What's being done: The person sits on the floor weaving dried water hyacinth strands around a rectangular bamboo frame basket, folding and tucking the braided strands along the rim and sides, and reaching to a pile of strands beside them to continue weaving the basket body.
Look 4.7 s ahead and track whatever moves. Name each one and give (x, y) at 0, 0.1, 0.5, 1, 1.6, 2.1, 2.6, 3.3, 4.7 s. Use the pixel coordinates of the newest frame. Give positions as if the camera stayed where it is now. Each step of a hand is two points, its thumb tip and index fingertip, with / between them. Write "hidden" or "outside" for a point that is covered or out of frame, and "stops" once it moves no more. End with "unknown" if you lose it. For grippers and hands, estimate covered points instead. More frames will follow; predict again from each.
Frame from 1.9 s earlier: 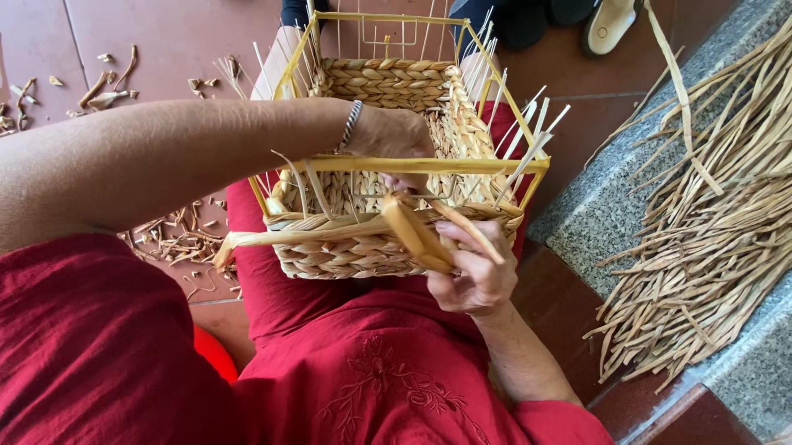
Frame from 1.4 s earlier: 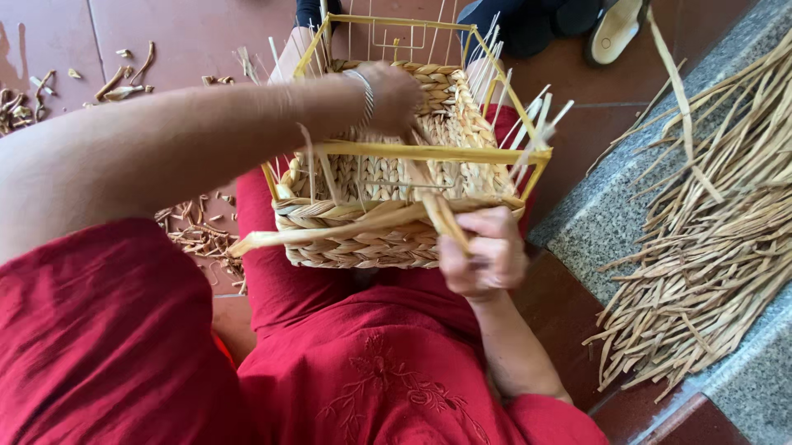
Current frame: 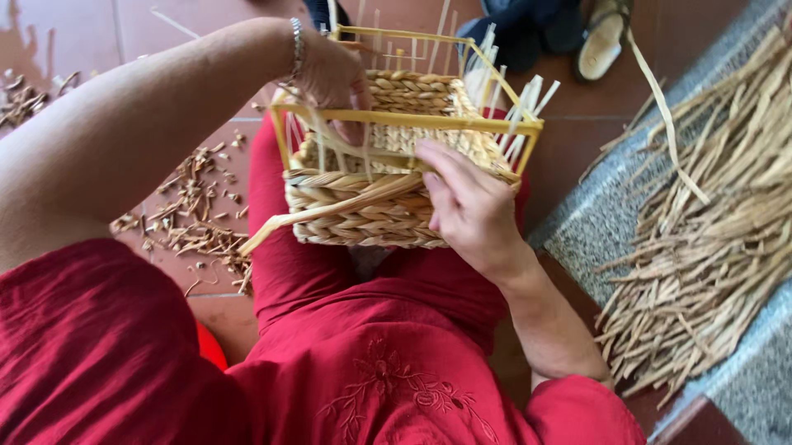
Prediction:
woven basket with yellow frame: (402, 148) (401, 146) (399, 148) (404, 143) (419, 132) (411, 131) (416, 133) (417, 128) (414, 126)
water hyacinth weaving strand: (365, 151) (357, 148) (386, 150) hidden hidden (380, 161) (329, 131) (229, 166) (364, 142)
left hand: (351, 144)/(359, 138) (356, 141)/(373, 129) (328, 103)/(335, 79) (366, 170)/(359, 143) (455, 136)/(459, 103) (332, 205)/(331, 199) (263, 134)/(254, 125) (327, 163)/(342, 133) (353, 158)/(350, 147)
right hand: (432, 176)/(426, 151) (398, 152)/(391, 121) (399, 162)/(383, 137) (419, 174)/(399, 121) (437, 104)/(425, 89) (432, 107)/(417, 95) (424, 122)/(420, 105) (417, 136)/(401, 115) (396, 145)/(390, 122)

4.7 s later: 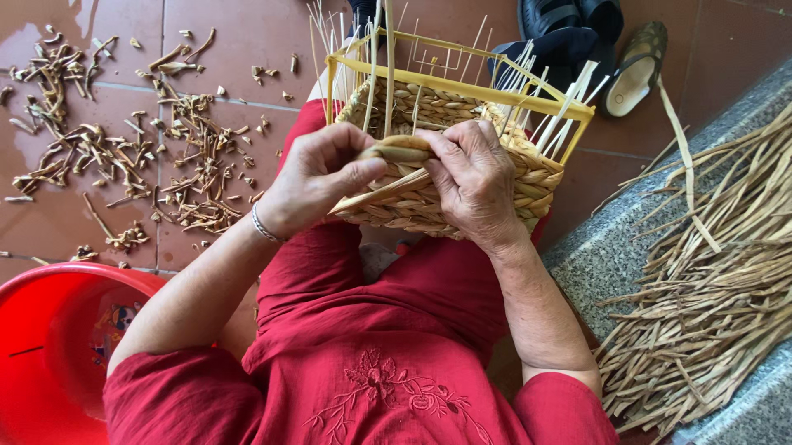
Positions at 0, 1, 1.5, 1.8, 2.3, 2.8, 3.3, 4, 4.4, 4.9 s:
water hyacinth weaving strand: (394, 151) (251, 146) (418, 175) (424, 178) (430, 171) (411, 166) (311, 137) (211, 120) (263, 126) (192, 106)
left hand: (381, 165)/(378, 154) (356, 158)/(357, 138) (408, 201)/(406, 180) (420, 199)/(429, 147) (424, 182)/(426, 157) (411, 181)/(409, 147) (330, 150)/(336, 144) (310, 157)/(323, 125) (342, 192)/(349, 203) (324, 154)/(339, 132)
right hand: (424, 159)/(423, 135) (422, 149)/(426, 144) (428, 155)/(423, 153) (428, 156)/(430, 150) (429, 158)/(429, 148) (443, 155)/(438, 144) (462, 149)/(466, 137) (437, 154)/(429, 135) (439, 141)/(433, 138) (433, 141)/(435, 136)

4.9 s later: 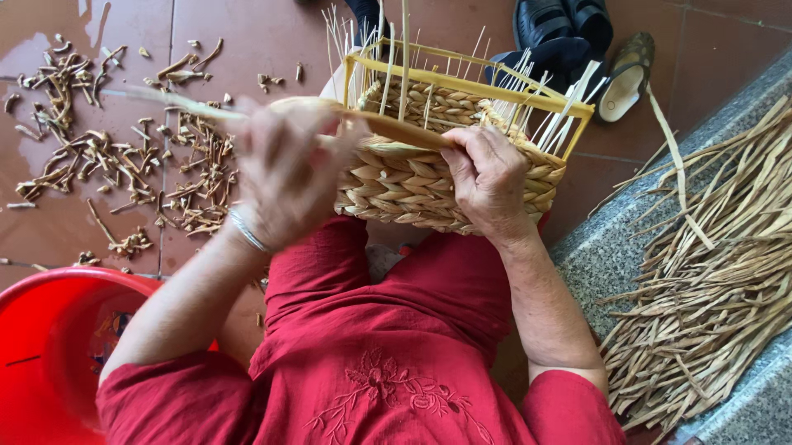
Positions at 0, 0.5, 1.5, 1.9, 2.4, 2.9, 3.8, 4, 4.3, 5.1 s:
water hyacinth weaving strand: (217, 111) (255, 121) (335, 170) (343, 163) (322, 151) (365, 164) (244, 78) (328, 51) (320, 117) (268, 132)
left hand: (343, 154)/(359, 132) (429, 150)/(424, 143) (324, 142)/(318, 141) (319, 164)/(313, 161) (270, 154)/(261, 161) (330, 162)/(319, 101) (422, 106)/(411, 96) (392, 129)/(390, 135) (373, 170)/(386, 142) (337, 178)/(322, 161)
right hand: (442, 143)/(444, 139) (457, 138)/(455, 132) (440, 129)/(461, 114) (430, 158)/(421, 131) (423, 162)/(412, 117) (426, 165)/(415, 120) (435, 128)/(435, 121) (428, 125)/(430, 114) (415, 131)/(413, 126) (407, 118)/(411, 114)

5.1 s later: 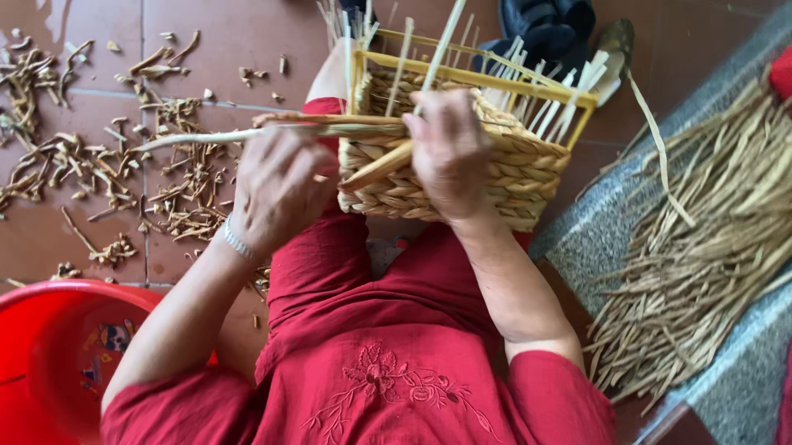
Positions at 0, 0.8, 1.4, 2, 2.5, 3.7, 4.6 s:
woven basket with yellow frame: (458, 138) (457, 131) (455, 128) (453, 124) stops
water hyacinth weaving strand: (266, 131) (266, 138) (376, 128) (311, 212) (297, 220) (286, 248) (310, 216)
left hand: (339, 176)/(324, 159) (380, 104)/(390, 92) (358, 122)/(372, 127) (329, 120)/(320, 69) (328, 131)/(330, 134) (374, 159)/(373, 114) (320, 124)/(312, 107)
right hand: (408, 111)/(412, 107) (412, 129)/(406, 108) (402, 110)/(404, 101) (390, 124)/(386, 107) (390, 120)/(382, 112) (388, 126)/(381, 116) (383, 109)/(383, 109)

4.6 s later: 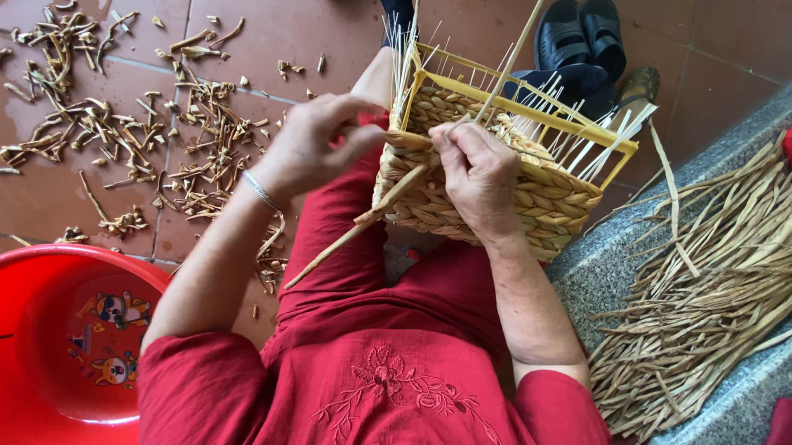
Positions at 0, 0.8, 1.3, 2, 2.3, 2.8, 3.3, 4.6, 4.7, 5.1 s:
woven basket with yellow frame: (497, 158) (493, 149) (498, 151) (492, 146) (486, 146) (477, 171) (471, 181) (483, 175) (494, 169) (498, 139)
water hyacinth weaving strand: (359, 226) (388, 177) (404, 39) (466, 21) (432, 81) (331, 121) (339, 102) stops
left hand: (375, 139)/(370, 123) (349, 201)/(366, 182) (396, 145)/(407, 133) (404, 108)/(421, 71) (361, 113)/(378, 78) (303, 98)/(315, 104) (355, 156)/(359, 155) (353, 164)/(348, 158) (340, 168)/(331, 157) (256, 159)/(237, 146)
right hand: (438, 135)/(438, 135) (422, 153)/(414, 130) (432, 117)/(459, 94) (366, 140)/(406, 125) (497, 166)/(502, 154) (604, 234)/(606, 223) (560, 222)/(573, 210) (581, 211)/(582, 197) (589, 203)/(590, 191) (564, 188)/(571, 187)

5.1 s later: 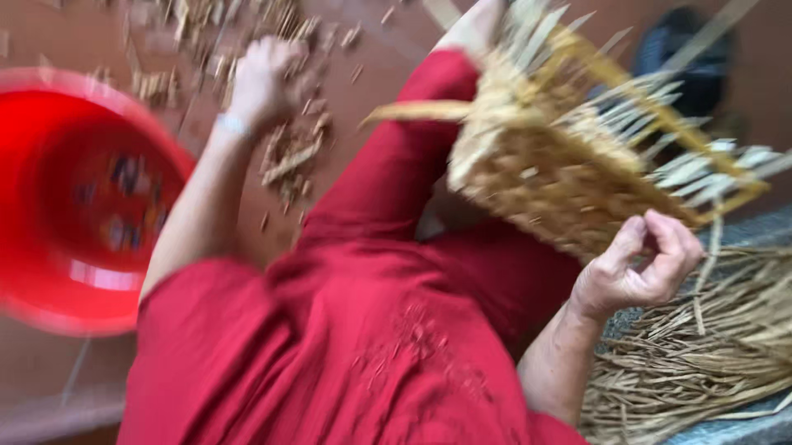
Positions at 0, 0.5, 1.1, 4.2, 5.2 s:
left hand: (323, 69)/(308, 48) (288, 172)/(286, 155) (288, 135)/(288, 136) (418, 271)/(439, 276) unknown
right hand: (638, 215)/(648, 218) (492, 168)/(497, 167) (462, 161)/(465, 157) (564, 411)/(565, 408) (553, 210)/(554, 199)

